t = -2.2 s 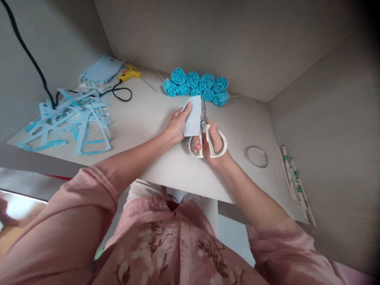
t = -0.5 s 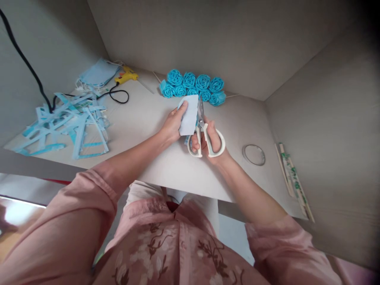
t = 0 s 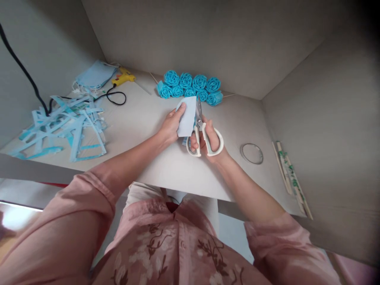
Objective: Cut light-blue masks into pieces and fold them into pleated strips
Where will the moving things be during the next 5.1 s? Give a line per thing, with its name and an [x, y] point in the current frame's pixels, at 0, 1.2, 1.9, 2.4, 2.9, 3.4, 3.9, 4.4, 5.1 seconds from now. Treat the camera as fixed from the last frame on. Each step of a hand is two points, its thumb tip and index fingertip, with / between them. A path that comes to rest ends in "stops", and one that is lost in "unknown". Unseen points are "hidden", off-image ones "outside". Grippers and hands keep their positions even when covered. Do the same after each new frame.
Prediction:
white-handled scissors: [201, 131] [202, 131] [205, 130] [204, 129] [214, 126] [231, 131] [256, 141] stops
light-blue mask piece: [188, 117] [189, 119] [191, 119] [192, 121] [193, 122] [184, 112] [192, 127] [204, 113] [217, 103]
left hand: [186, 99]/[189, 109] [188, 101]/[192, 111] [193, 102]/[197, 113] unknown
right hand: [209, 118]/[192, 111] [211, 117]/[192, 114] [215, 117]/[197, 111] [217, 119]/[197, 112] [223, 114]/[204, 109] [230, 133]/[229, 126] [196, 104]/[198, 108] [221, 106]/[218, 112] [229, 105]/[226, 107]

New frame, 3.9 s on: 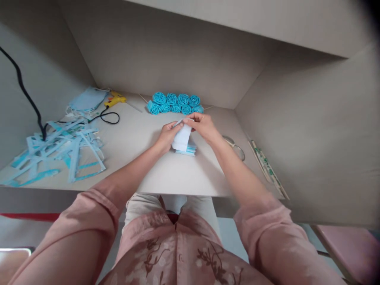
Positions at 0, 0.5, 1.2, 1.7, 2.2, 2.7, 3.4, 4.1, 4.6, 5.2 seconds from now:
light-blue mask piece: [182, 136] [190, 124] [200, 116] [179, 124] [179, 125] [184, 128] [185, 126] [185, 126] [184, 126] [184, 123]
left hand: [185, 122]/[184, 126] [184, 124]/[177, 131] [158, 108]/[151, 106] [174, 111]/[181, 119] [179, 119]/[178, 122] [178, 114]/[185, 122] [184, 122]/[183, 122] [184, 123]/[182, 123] [181, 122]/[179, 122] [181, 121]/[178, 123]
right hand: [183, 118]/[185, 120] [203, 117]/[201, 122] [209, 116]/[207, 118] [186, 134]/[180, 133] [186, 129]/[184, 130] [189, 126]/[190, 118] [193, 123]/[192, 125] [185, 128]/[185, 121] [191, 124]/[192, 124] [192, 125]/[191, 116]

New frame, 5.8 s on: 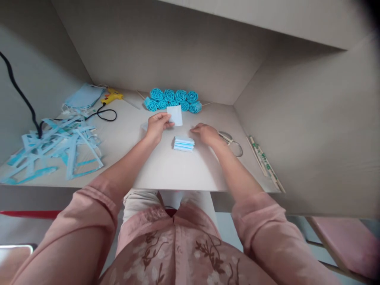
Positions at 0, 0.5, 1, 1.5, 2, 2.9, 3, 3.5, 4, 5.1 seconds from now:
white-handled scissors: [224, 137] [224, 137] [224, 137] [224, 137] [224, 137] [224, 137] [224, 137] [216, 135] [209, 121] [194, 134]
light-blue mask piece: [175, 116] [180, 117] [186, 121] [185, 122] [187, 124] [181, 123] [181, 123] [171, 114] [164, 111] [163, 112]
left hand: [172, 114]/[169, 116] [178, 115]/[174, 117] [185, 119]/[181, 121] [182, 120]/[181, 122] [184, 122]/[182, 124] [185, 119]/[182, 120] [186, 122]/[182, 119] [172, 113]/[170, 112] [165, 109]/[162, 110] [163, 111]/[163, 111]

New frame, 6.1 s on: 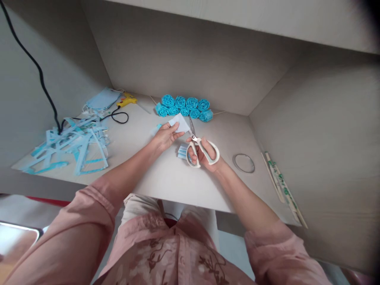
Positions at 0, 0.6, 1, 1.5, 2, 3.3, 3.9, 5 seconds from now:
white-handled scissors: [197, 144] [196, 146] [195, 147] [197, 145] [196, 145] [207, 139] [222, 144] [235, 153]
light-blue mask piece: [180, 123] [180, 122] [177, 121] [184, 127] [183, 126] [183, 130] [182, 130] [211, 128]
left hand: [179, 123]/[181, 121] [179, 121]/[180, 120] [178, 117]/[179, 118] [186, 125]/[187, 126] [184, 123]/[186, 125] [186, 123]/[186, 126] [185, 123]/[180, 127] [190, 125]/[189, 132]
right hand: [202, 136]/[187, 142] [198, 137]/[187, 142] [201, 137]/[185, 137] [202, 137]/[187, 131] [200, 138]/[191, 129] [208, 132]/[203, 123] [223, 142]/[222, 137] [209, 131]/[208, 135]

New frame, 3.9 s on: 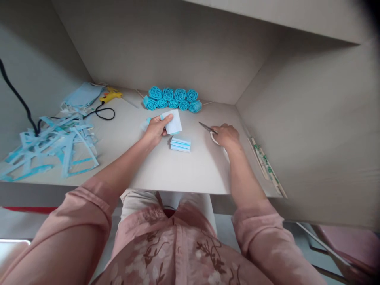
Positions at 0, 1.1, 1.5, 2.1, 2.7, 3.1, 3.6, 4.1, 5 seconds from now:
white-handled scissors: [213, 132] [224, 137] stops
light-blue mask piece: [173, 122] [201, 118] [202, 114] [190, 121] [190, 131] [190, 126] [188, 130] stops
small light-blue mask piece: hidden [185, 117] [183, 124] [183, 131] [183, 129] [185, 130] stops
left hand: [176, 114]/[171, 119] [180, 116]/[180, 123] [181, 115]/[182, 123] [186, 124]/[184, 125] [184, 129]/[187, 123] [188, 126]/[184, 127] [187, 127]/[182, 132] [185, 122]/[181, 133] [186, 121]/[186, 130]
right hand: [214, 132]/[212, 127] [199, 120]/[198, 125] [200, 119]/[200, 118] [188, 128]/[188, 123] [191, 127]/[192, 129] [193, 124]/[193, 125] [192, 126]/[190, 127] [197, 122]/[195, 123] [193, 126]/[192, 125]

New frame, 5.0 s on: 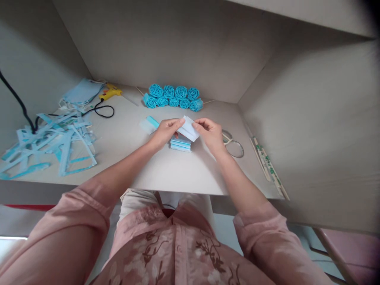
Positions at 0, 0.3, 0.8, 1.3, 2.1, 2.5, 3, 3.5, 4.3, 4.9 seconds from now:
light-blue mask piece: [189, 129] [188, 130] [192, 126] [200, 121] [181, 141] [181, 142] [185, 142] stops
light-blue mask piece: [150, 124] [150, 124] [150, 124] [150, 124] [150, 124] [150, 124] [150, 124] [159, 113] [186, 125] [179, 115]
small light-blue mask piece: [188, 131] [188, 131] [191, 128] [200, 123] [181, 142] [181, 143] hidden hidden hidden hidden
left hand: [186, 120]/[186, 129] [189, 126]/[185, 130] [174, 110]/[176, 115] [188, 146]/[186, 149] [181, 152]/[181, 151] [183, 165]/[186, 152] [184, 165]/[187, 153] [164, 131]/[167, 128] [184, 122]/[181, 122] [170, 105]/[175, 104]
right hand: [193, 124]/[193, 124] [192, 125]/[192, 124] [197, 122]/[198, 125] [203, 120]/[203, 124] [184, 137]/[184, 139] [185, 138]/[183, 137] [164, 126]/[164, 125] [168, 113]/[171, 118] [194, 112]/[193, 115] [185, 125]/[178, 128]

